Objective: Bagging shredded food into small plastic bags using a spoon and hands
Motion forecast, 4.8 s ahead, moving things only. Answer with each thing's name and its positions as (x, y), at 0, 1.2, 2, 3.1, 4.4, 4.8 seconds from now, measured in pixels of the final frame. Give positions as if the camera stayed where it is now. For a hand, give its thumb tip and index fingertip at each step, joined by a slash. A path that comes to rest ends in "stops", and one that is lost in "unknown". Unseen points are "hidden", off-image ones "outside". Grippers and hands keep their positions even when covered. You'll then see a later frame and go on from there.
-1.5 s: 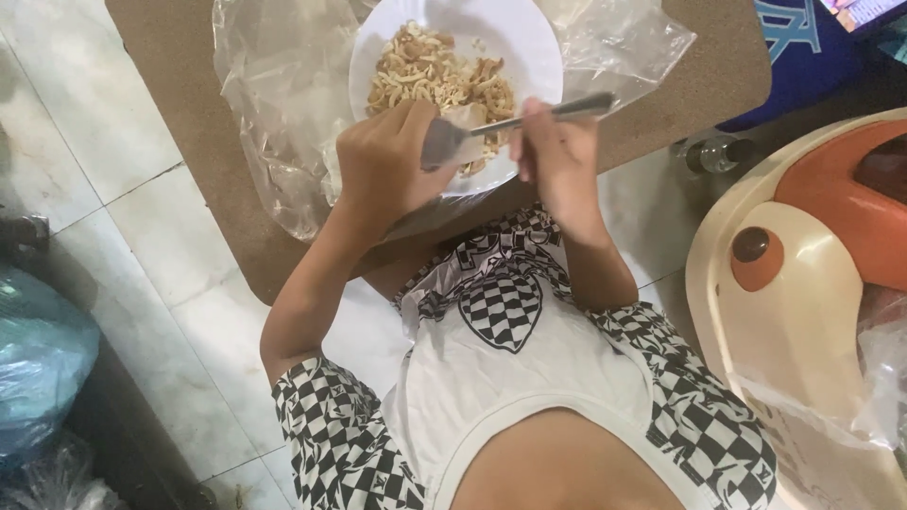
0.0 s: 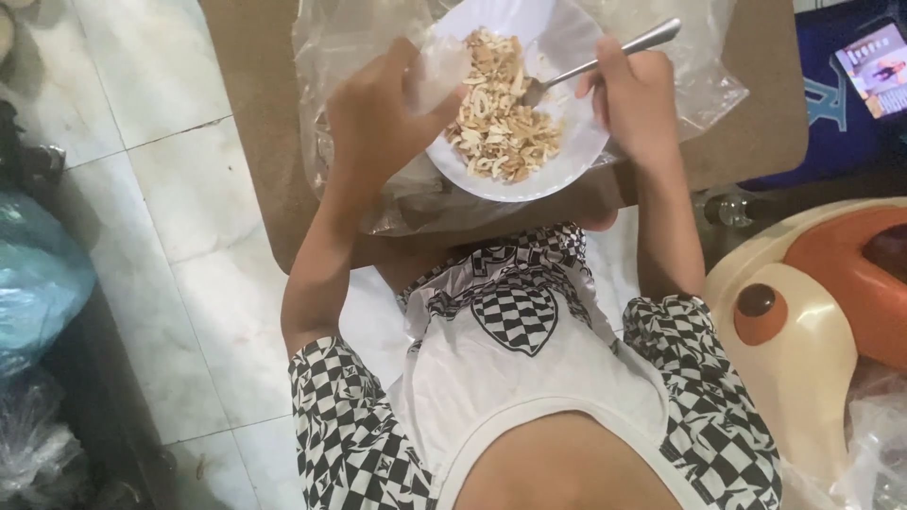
metal spoon: (592, 65) (601, 34) (559, 80) (716, 97) (642, 139) (655, 129)
small clear plastic bag: (437, 74) (461, 106) (467, 112) (481, 97) (496, 91) (490, 93)
left hand: (464, 86)/(418, 86) (489, 120)/(452, 88) (496, 117)/(466, 101) (439, 90)/(449, 97) (465, 46)/(459, 68) (460, 85)/(469, 77)
right hand: (607, 35)/(585, 96) outside/(608, 65) (571, 54)/(555, 115) (755, 84)/(710, 117) (671, 145)/(640, 164) (691, 137)/(644, 151)

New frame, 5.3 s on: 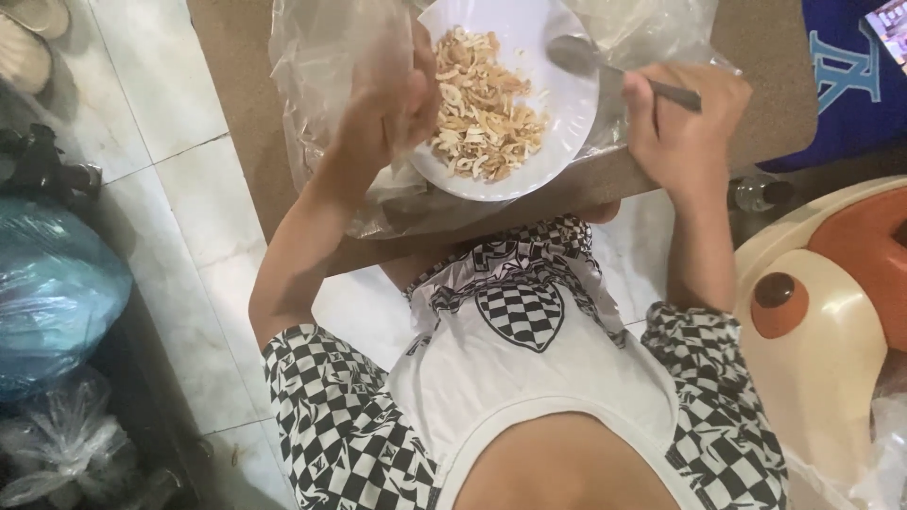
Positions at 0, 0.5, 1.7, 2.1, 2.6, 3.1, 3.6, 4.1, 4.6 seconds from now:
metal spoon: (624, 76) (557, 62) (600, 38) (498, 90) (627, 94) (591, 79) (592, 46) (488, 65) (601, 91)
small clear plastic bag: (390, 71) (439, 104) (441, 105) (436, 104) (439, 95) (446, 109) stops
left hand: (430, 66)/(424, 78) (467, 124)/(444, 81) (473, 114)/(435, 106) (474, 112)/(439, 95) (464, 106)/(432, 89) (469, 117)/(441, 105) (482, 120)/(439, 104) (479, 118)/(447, 103) (469, 111)/(450, 106)
right hand: (631, 74)/(627, 108) (552, 44)/(565, 109) (618, 1)/(606, 80) (501, 80)/(507, 123) (631, 74)/(633, 124) (598, 59)/(588, 108) (630, 5)/(622, 60) (483, 51)/(505, 131) (612, 61)/(593, 118)

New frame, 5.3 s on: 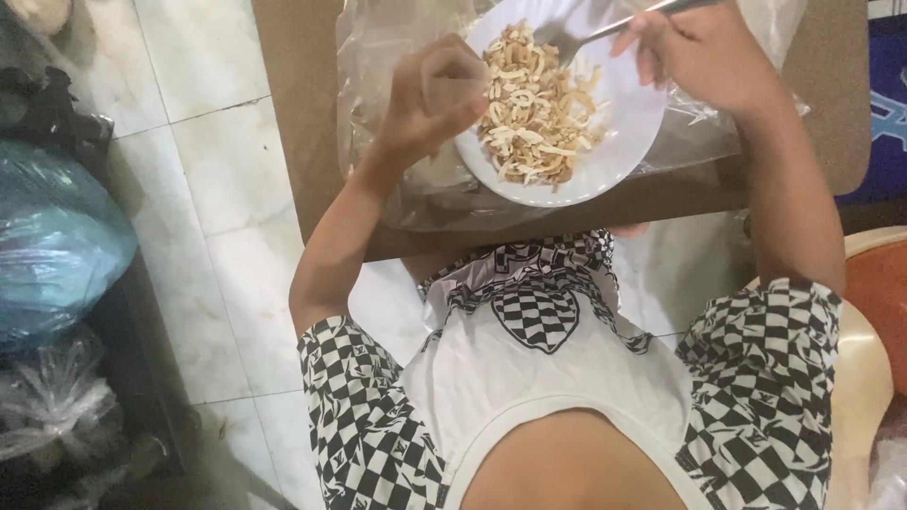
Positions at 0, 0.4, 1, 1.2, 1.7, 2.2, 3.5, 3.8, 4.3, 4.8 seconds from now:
metal spoon: (621, 25) (650, 39) (685, 44) (678, 49) (576, 117) (721, 88) (601, 43) (600, 42) (675, 9) (669, 15)
small clear plastic bag: (452, 82) (469, 87) (506, 106) (515, 115) (504, 104) (469, 66) (443, 83) (452, 87) (494, 83) (506, 82)
left hand: (490, 100)/(486, 89) (503, 100)/(496, 87) (536, 120)/(524, 90) (542, 127)/(531, 90) (530, 114)/(522, 76) (513, 76)/(506, 70) (489, 99)/(480, 77) (499, 108)/(492, 42) (528, 101)/(521, 13) (545, 118)/(549, 14)
right hand: (641, 10)/(629, 62) (659, 18)/(677, 69) (730, 6)/(694, 65) (706, 13)/(677, 76) (590, 106)/(622, 176) (757, 88)/(718, 118) (611, 22)/(599, 67) (594, 30)/(611, 94) outside/(729, 32) outside/(707, 69)

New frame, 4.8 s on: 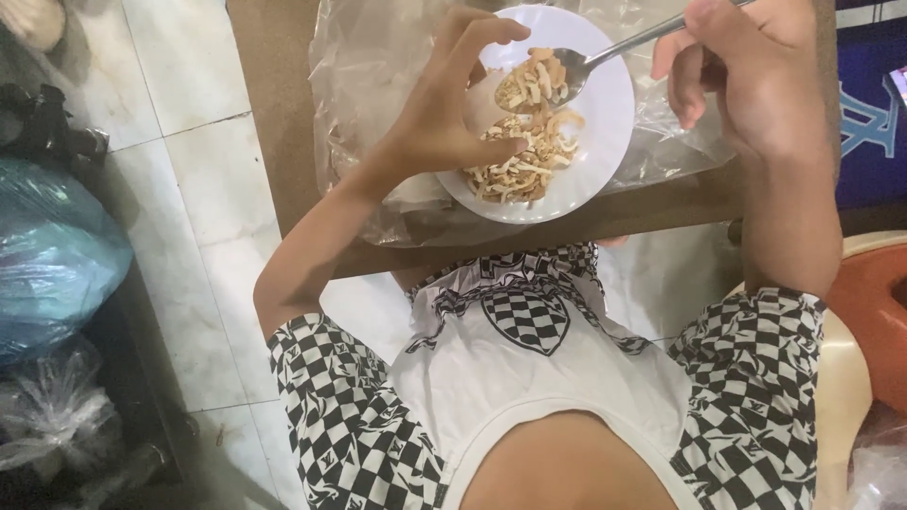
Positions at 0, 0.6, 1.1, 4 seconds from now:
metal spoon: (641, 38) (631, 95) (677, 251) (655, 198)
small clear plastic bag: (485, 103) (510, 115) (530, 113) outside
left hand: (524, 137)/(524, 39) (544, 167)/(556, 51) (554, 175)/(591, 66) outside
right hand: (688, 3)/(680, 89) (639, 90)/(607, 126) (676, 320)/(693, 259) (683, 209)/(640, 217)

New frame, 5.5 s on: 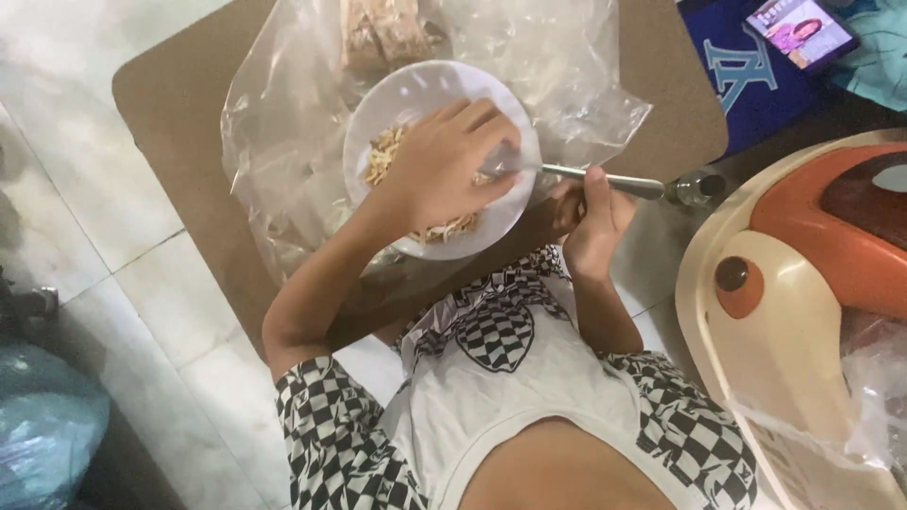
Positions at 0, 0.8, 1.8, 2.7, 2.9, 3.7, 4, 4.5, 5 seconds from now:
metal spoon: (570, 171) (579, 177) (652, 181) (694, 196) (688, 202) (694, 188) (685, 190) (680, 198) (641, 181)
small clear plastic bag: (493, 167) (445, 170) (475, 194) (481, 214) (476, 214) (487, 214) (488, 216) (491, 216) (475, 229)
left hand: (519, 176)/(507, 153) (469, 129)/(456, 131) (483, 158)/(479, 152) (495, 163)/(486, 173) (513, 183)/(495, 178) (520, 203)/(498, 186) (518, 203)/(499, 193) (521, 202)/(496, 194) (513, 191)/(499, 190)
right hand: (597, 170)/(554, 199) (617, 183)/(570, 216) (697, 198)/(674, 193) (769, 263)/(735, 269) (742, 255)/(695, 219) (773, 239)/(719, 204) (749, 231)/(699, 202) (741, 244)/(698, 206) (654, 172)/(618, 193)

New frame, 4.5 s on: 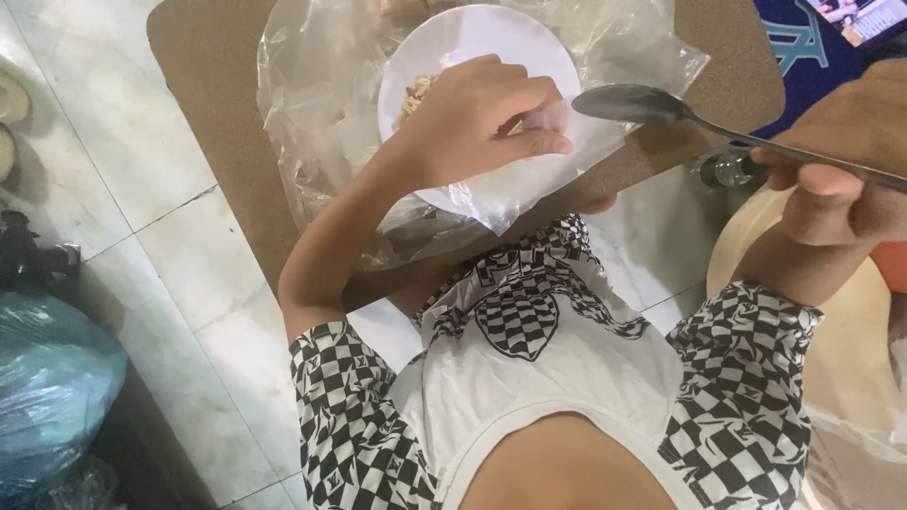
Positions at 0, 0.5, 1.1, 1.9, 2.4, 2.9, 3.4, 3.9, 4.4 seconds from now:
metal spoon: (744, 139) (705, 115) (585, 142) (612, 142) (640, 132) (642, 130) (605, 119) (591, 71) (565, 100)
small clear plastic bag: (533, 159) (516, 170) (520, 150) (545, 153) (563, 147) (562, 139) (466, 132) (394, 143) (394, 143)
left hand: (567, 141)/(539, 135) (562, 124)/(543, 130) (564, 175)/(539, 72) (533, 133)/(536, 102) (521, 110)/(553, 100) (509, 104)/(535, 102) (400, 111)/(424, 122) (397, 153)/(375, 136) (392, 149)/(374, 136)
right hand: (817, 181)/(762, 151) (724, 99)/(673, 135) (609, 138)/(566, 167) (641, 136)/(591, 164) (660, 128)/(610, 160) (650, 124)/(639, 177) (642, 110)/(611, 148) (609, 71)/(588, 72) (570, 85)/(583, 149)

